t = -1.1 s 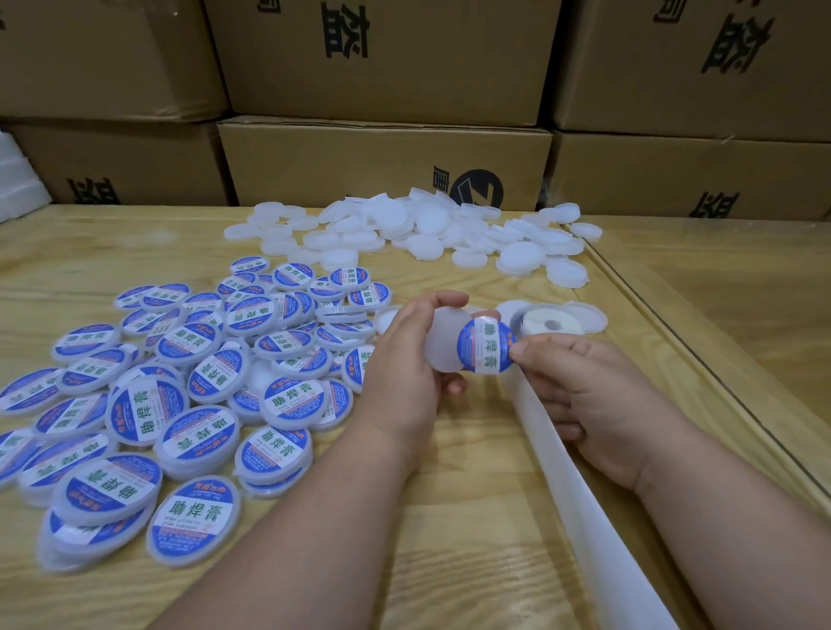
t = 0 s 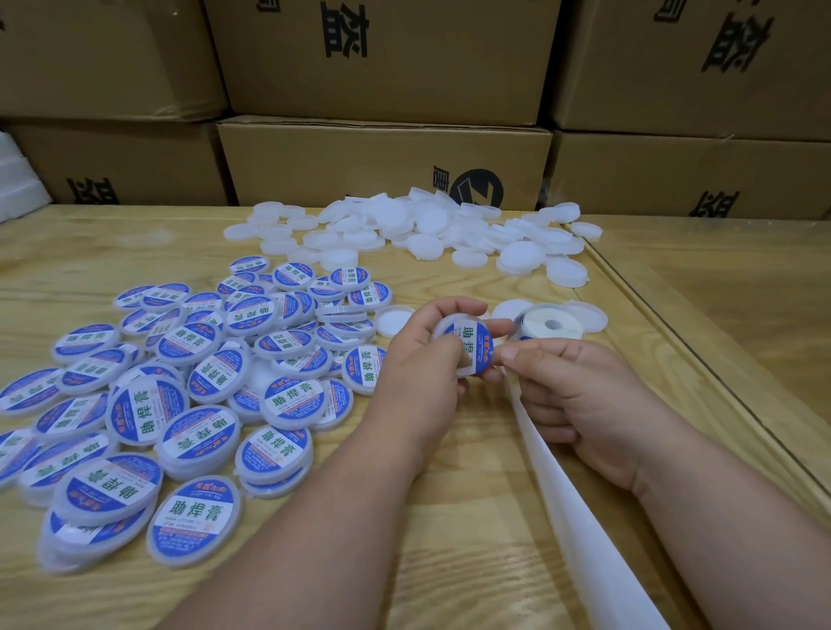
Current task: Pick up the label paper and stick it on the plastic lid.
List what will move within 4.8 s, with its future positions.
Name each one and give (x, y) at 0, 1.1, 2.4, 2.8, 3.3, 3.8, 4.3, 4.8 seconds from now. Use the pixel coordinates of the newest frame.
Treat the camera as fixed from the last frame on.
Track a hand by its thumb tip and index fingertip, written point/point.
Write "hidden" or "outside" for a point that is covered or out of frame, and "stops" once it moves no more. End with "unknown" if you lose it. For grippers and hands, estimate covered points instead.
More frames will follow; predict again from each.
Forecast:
round white plastic lid: (461, 344) (393, 307) (297, 335) stops
round blue and white label: (469, 346) (393, 305) (297, 332) stops
round white plastic lid: hidden (476, 350) (492, 374) (493, 364) (495, 351) (505, 368) (464, 344) (470, 354)
left hand: (462, 355)/(487, 314) (430, 297)/(443, 298) (503, 382)/(498, 333) (452, 318)/(465, 292) (492, 322)/(513, 333) (536, 367)/(533, 360) (484, 339)/(503, 316) (501, 346)/(514, 340)
right hand: (497, 354)/(490, 385) (508, 349)/(496, 356) (504, 327)/(524, 384) (541, 300)/(521, 366) (526, 308)/(509, 365) (530, 315)/(511, 361) (527, 365)/(512, 376) (505, 347)/(511, 383)

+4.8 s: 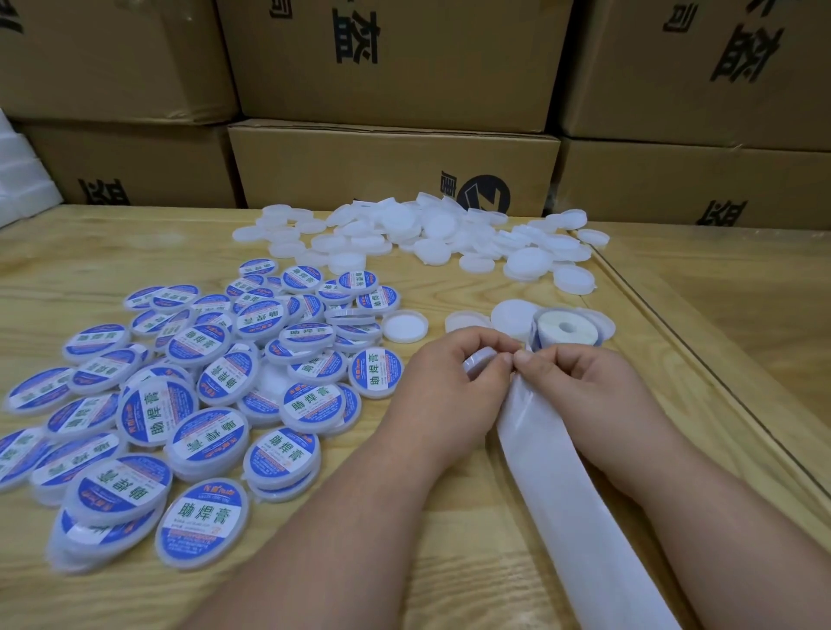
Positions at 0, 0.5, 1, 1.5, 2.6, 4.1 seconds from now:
round white plastic lid: (479, 361) (477, 360) (473, 355) (426, 336) (452, 344) (423, 305)
round blue and white label: hidden hidden hidden (475, 335) (504, 336) (424, 303)
left hand: (510, 353)/(524, 347) (520, 352)/(519, 347) (520, 354)/(510, 342) (454, 333)/(471, 308) (431, 316)/(468, 308) (448, 297)/(454, 317)
right hand: (514, 354)/(519, 391) (527, 374)/(505, 365) (510, 368)/(504, 368) (545, 375)/(518, 350) (523, 345)/(538, 363) (529, 348)/(507, 348)

